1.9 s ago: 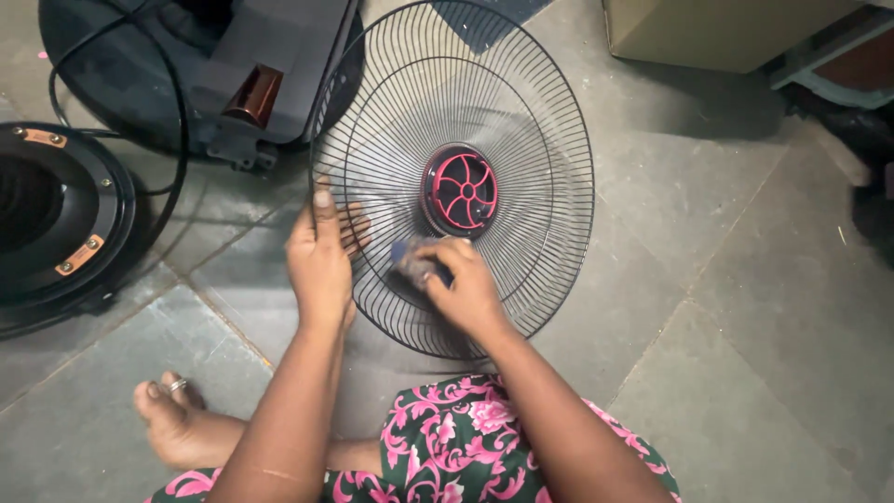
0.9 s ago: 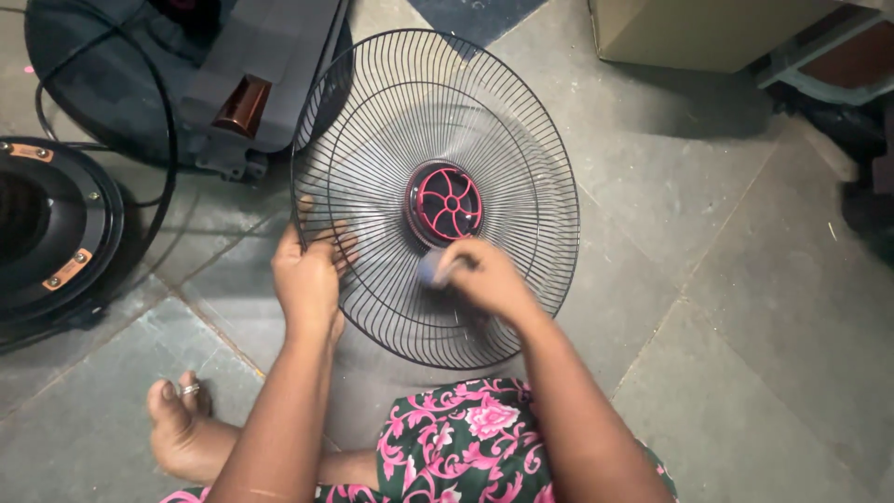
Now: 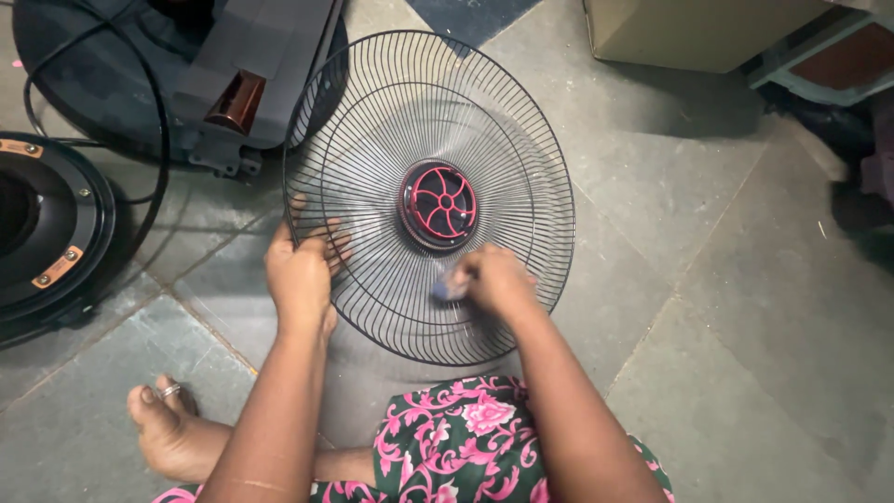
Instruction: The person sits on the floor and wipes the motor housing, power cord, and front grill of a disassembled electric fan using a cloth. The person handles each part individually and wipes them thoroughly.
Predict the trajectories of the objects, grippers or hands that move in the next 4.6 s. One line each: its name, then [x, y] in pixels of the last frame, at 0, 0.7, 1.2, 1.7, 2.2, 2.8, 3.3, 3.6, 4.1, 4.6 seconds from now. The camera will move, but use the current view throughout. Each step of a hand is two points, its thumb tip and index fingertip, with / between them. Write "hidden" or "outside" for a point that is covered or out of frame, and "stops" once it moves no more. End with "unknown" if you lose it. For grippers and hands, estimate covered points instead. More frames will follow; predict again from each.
blue and red patterned cloth: [450, 285] [469, 241] [465, 249] [473, 243] [480, 239] [481, 245] [516, 229] [479, 222] [425, 248] [458, 248]
left hand: [321, 237]/[316, 199] [319, 237]/[314, 208] [310, 235]/[291, 237] [335, 414]/[327, 424] [396, 417]/[384, 424] [335, 243]/[277, 220] [338, 241]/[317, 203] [325, 229]/[313, 202] [308, 219]/[301, 196] [301, 219]/[292, 192]
right hand: [470, 286]/[463, 278] [487, 264]/[474, 230] [484, 274]/[467, 238] [492, 263]/[471, 232] [495, 251]/[477, 230] [499, 251]/[483, 234] [534, 219]/[525, 211] [474, 255]/[486, 224] [444, 277]/[432, 252] [468, 259]/[466, 242]

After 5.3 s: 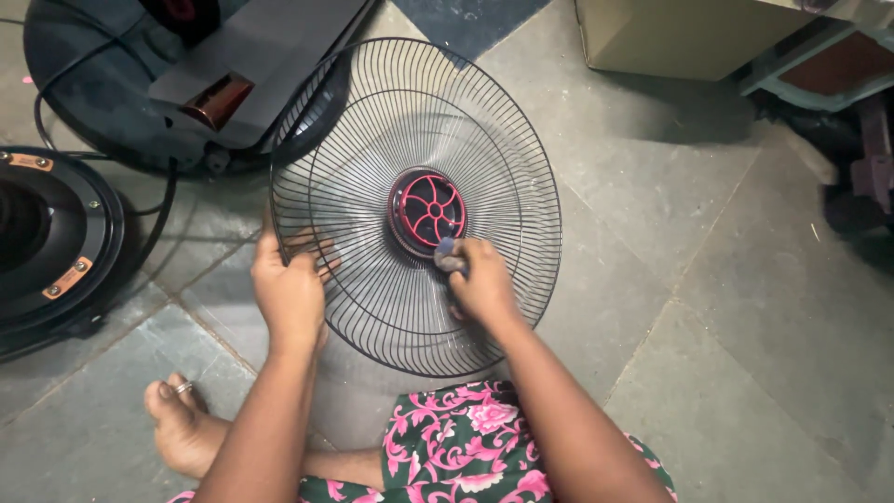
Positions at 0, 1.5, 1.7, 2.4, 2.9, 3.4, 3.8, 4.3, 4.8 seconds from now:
black wire fan grill with pink hub: [426, 211] [451, 194] [453, 191] [462, 190] [458, 193] [458, 195] [457, 195] [480, 198] [468, 186]
blue and red patterned cloth: [448, 257] [473, 238] [435, 254] [438, 263] [477, 239] [499, 240] [475, 279] [439, 272] [502, 273]
left hand: [310, 249]/[300, 210] [312, 255]/[295, 183] [313, 252]/[294, 183] [312, 258]/[294, 184] [306, 254]/[285, 182] [305, 254]/[284, 182] [305, 254]/[284, 181] [320, 261]/[312, 185] [305, 256]/[290, 179]
right hand: [457, 272]/[459, 248] [479, 230]/[475, 216] [427, 265]/[445, 211] [440, 242]/[437, 232] [495, 227]/[501, 190] [513, 228]/[515, 199] [486, 258]/[468, 228] [444, 270]/[471, 233] [496, 244]/[487, 223]

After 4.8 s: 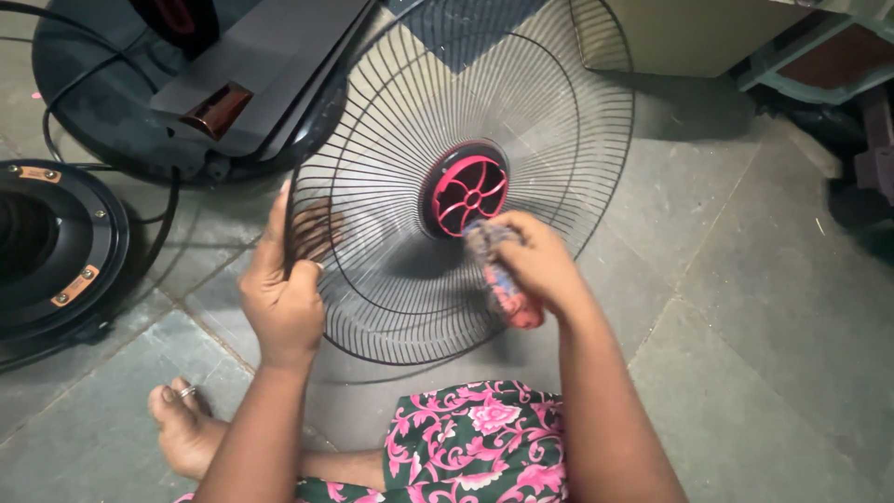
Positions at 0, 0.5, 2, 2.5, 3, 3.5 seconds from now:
black wire fan grill with pink hub: [465, 189] [457, 185] [459, 185] [433, 187] [416, 200] [421, 198]
blue and red patterned cloth: [503, 274] [462, 265] [505, 261] [456, 264] [411, 273] [479, 240]
left hand: [305, 264]/[287, 187] [299, 263]/[277, 186] [299, 266]/[280, 183] [291, 258]/[262, 186] stops
right hand: [496, 245]/[486, 225] [460, 244]/[462, 214] [502, 237]/[510, 214] [475, 274]/[471, 252] [430, 292]/[413, 271] [496, 249]/[493, 232]

